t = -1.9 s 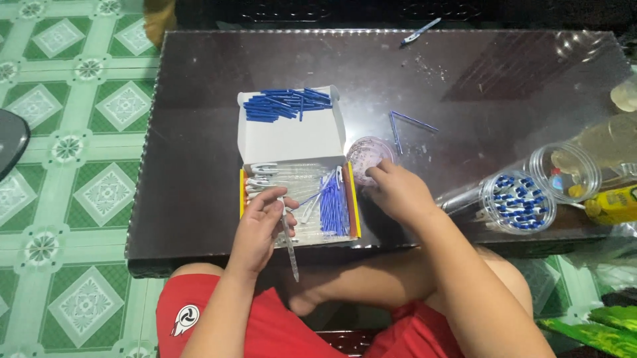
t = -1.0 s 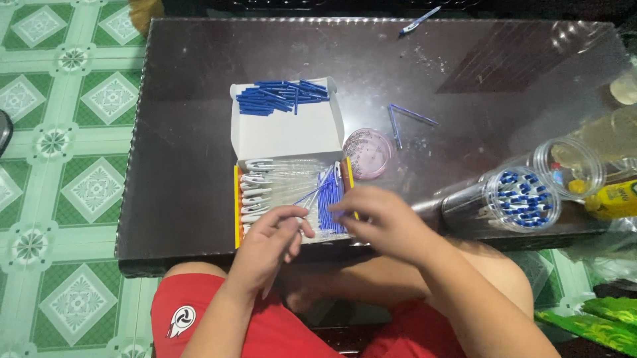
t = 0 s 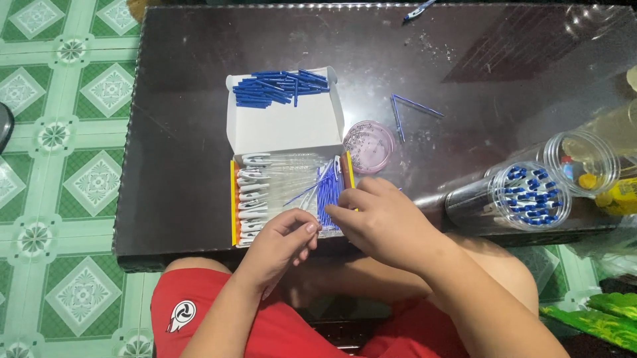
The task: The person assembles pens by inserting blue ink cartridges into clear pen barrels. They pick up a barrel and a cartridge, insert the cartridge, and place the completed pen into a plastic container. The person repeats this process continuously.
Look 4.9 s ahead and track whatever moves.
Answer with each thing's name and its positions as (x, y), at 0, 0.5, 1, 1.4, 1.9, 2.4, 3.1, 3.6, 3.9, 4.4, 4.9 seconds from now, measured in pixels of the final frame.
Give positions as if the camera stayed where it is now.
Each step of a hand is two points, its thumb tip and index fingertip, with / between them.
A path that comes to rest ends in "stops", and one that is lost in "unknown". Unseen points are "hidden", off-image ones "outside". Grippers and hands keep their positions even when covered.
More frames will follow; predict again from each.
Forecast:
thin blue ink cartridge: hidden hidden hidden (356, 202) (359, 190) (369, 204) (364, 205) (343, 211) (332, 215) (314, 208) (326, 208)
dark blue pen plunger tube: (296, 92) (296, 92) (296, 92) (296, 92) (296, 92) (296, 92) (296, 92) (296, 92) (296, 92) (320, 122) (356, 165)
left hand: (316, 224)/(320, 226) (316, 226)/(322, 229) (322, 232)/(324, 238) (309, 243)/(312, 250) (315, 228)/(314, 243) (314, 228)/(315, 240) (316, 231)/(314, 240) (310, 226)/(309, 236) (319, 227)/(323, 234) (315, 223)/(318, 234) (317, 221)/(324, 223)
right hand: (338, 221)/(332, 217) (338, 223)/(333, 219) (329, 241)/(332, 233) (316, 265)/(292, 215) (319, 226)/(311, 216) (331, 231)/(328, 229) (326, 236)/(324, 233) (293, 222)/(280, 219) (309, 107)/(298, 101) (309, 103)/(307, 108) (342, 172)/(345, 161)

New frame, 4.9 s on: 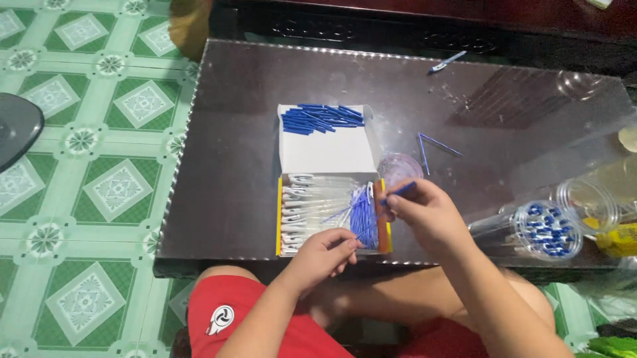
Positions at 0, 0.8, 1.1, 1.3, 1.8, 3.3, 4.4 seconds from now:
clear pen barrel with white clip: hidden hidden hidden hidden (349, 245) (358, 238) (626, 220)
dark blue pen plunger tube: (399, 192) (406, 210) (404, 213) (395, 217) (368, 232) hidden hidden
left hand: (356, 240)/(360, 243) (359, 246)/(364, 249) (361, 248)/(366, 250) (363, 249)/(367, 248) (359, 248)/(361, 232) (359, 253)/(365, 245) (372, 273)/(367, 288)
right hand: (386, 197)/(388, 188) (395, 214)/(400, 203) (391, 221)/(396, 208) (384, 227)/(388, 203) (375, 225)/(373, 215) (375, 226)/(374, 218) outside

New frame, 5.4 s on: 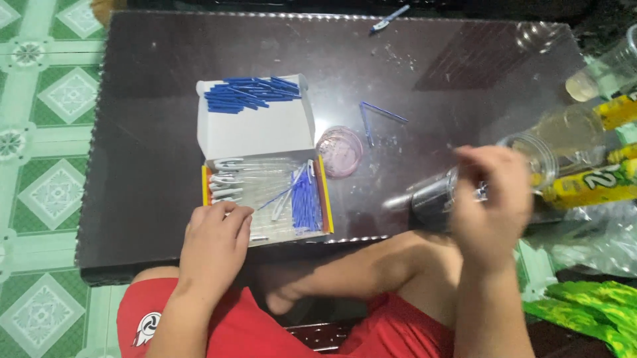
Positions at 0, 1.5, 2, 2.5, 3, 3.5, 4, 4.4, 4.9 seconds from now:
clear pen barrel with white clip: hidden hidden hidden (251, 215) (286, 229) (289, 233) (281, 237) (283, 224) (284, 225)
left hand: (248, 220)/(251, 212) (234, 230)/(243, 213) (240, 227)/(248, 206) (247, 220)/(230, 195) (276, 217)/(270, 192) (281, 220)/(275, 192) (279, 224)/(282, 199) (285, 233)/(296, 211) (280, 228)/(296, 211)
right hand: (470, 161)/(460, 156) (308, 207)/(304, 206) (349, 147)/(356, 144) (350, 154)/(351, 145) (350, 152)/(349, 144) (348, 152)/(346, 146) (342, 149)/(336, 143) (293, 211)/(290, 204) (289, 214)/(285, 206)

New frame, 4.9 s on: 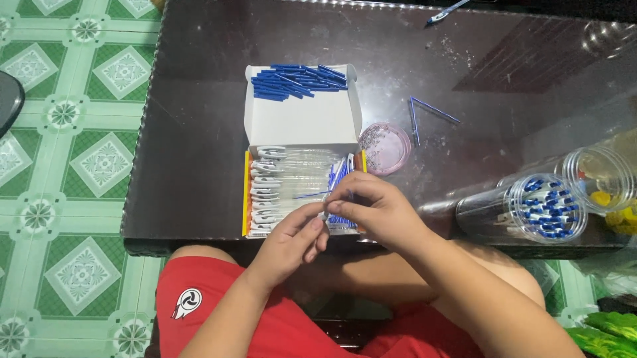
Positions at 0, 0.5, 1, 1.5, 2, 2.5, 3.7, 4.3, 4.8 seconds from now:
clear pen barrel with white clip: (321, 217) hidden hidden hidden hidden (281, 243) hidden hidden hidden
thin blue ink cartridge: hidden hidden hidden (364, 214) (326, 196) (291, 180) (319, 197) (326, 207) (326, 205)
left hand: (318, 220)/(334, 204) (308, 213)/(316, 215) (320, 214)/(324, 215) (320, 236)/(327, 239) (314, 219)/(321, 224) (288, 198)/(295, 195) (307, 210)/(314, 210) (313, 216)/(320, 219) (316, 214)/(321, 219)
right hand: (329, 206)/(326, 198) (359, 213)/(337, 187) (355, 214)/(332, 200) (311, 282)/(301, 215) (310, 297)/(287, 232) (332, 116)/(323, 112) (360, 183)/(347, 173) (351, 184)/(347, 177) (345, 189)/(342, 180)

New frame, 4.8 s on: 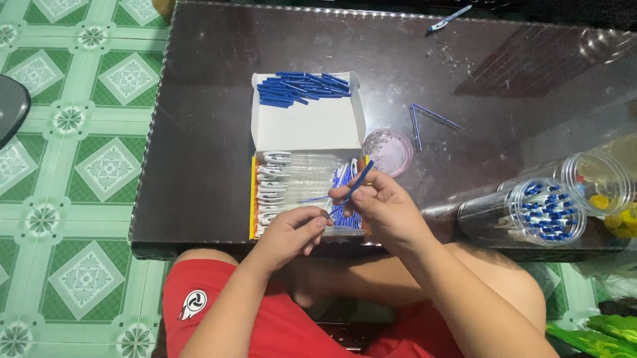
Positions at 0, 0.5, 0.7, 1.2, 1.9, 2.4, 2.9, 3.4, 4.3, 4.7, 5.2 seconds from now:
clear pen barrel with white clip: hidden (319, 223) (319, 221) (324, 214) (321, 208) (339, 212) (338, 214) (338, 213) hidden hidden hidden
dark blue pen plunger tube: (359, 180) (343, 194) (333, 207) hidden hidden hidden hidden hidden hidden hidden hidden
left hand: (325, 218)/(330, 223) (331, 221)/(337, 215) (329, 223)/(338, 208) (332, 230)/(336, 206) (327, 227)/(327, 194) (330, 224)/(341, 222) (328, 227)/(339, 222) (327, 227)/(338, 221) (336, 229)/(345, 228) stops
right hand: (355, 193)/(352, 185) (342, 200)/(343, 168) (340, 197)/(330, 192) (330, 214)/(332, 227) (332, 214)/(323, 206) (360, 197)/(354, 199) (354, 200)/(352, 206) (348, 196)/(349, 200) (582, 196)/(582, 196) (550, 199)/(546, 200) (504, 214)/(537, 186)

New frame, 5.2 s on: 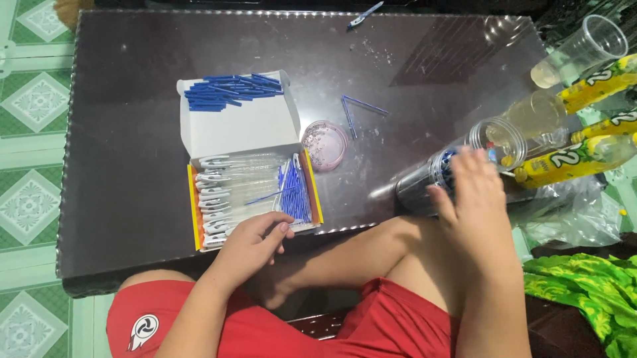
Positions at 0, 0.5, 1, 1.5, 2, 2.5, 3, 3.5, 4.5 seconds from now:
clear pen barrel with white clip: hidden hidden hidden hidden (230, 202) (219, 203) (197, 212) (254, 238) (252, 248)
thin blue ink cartridge: hidden hidden hidden hidden hidden hidden hidden (315, 148) (277, 198)
left hand: (284, 224)/(295, 222) (265, 213)/(280, 213) (230, 213)/(235, 197) (232, 205)/(229, 190) (234, 206)/(230, 193) (224, 201)/(211, 196) (171, 195)/(183, 196) (256, 210)/(257, 187) (262, 209)/(273, 210)
right hand: (429, 186)/(453, 157) (422, 183)/(445, 149) (301, 207)/(292, 202) (292, 209)/(284, 207) (294, 207)/(287, 200) (300, 200)/(287, 192) (319, 142)/(316, 144) (320, 159)/(320, 147) (269, 207)/(265, 201)

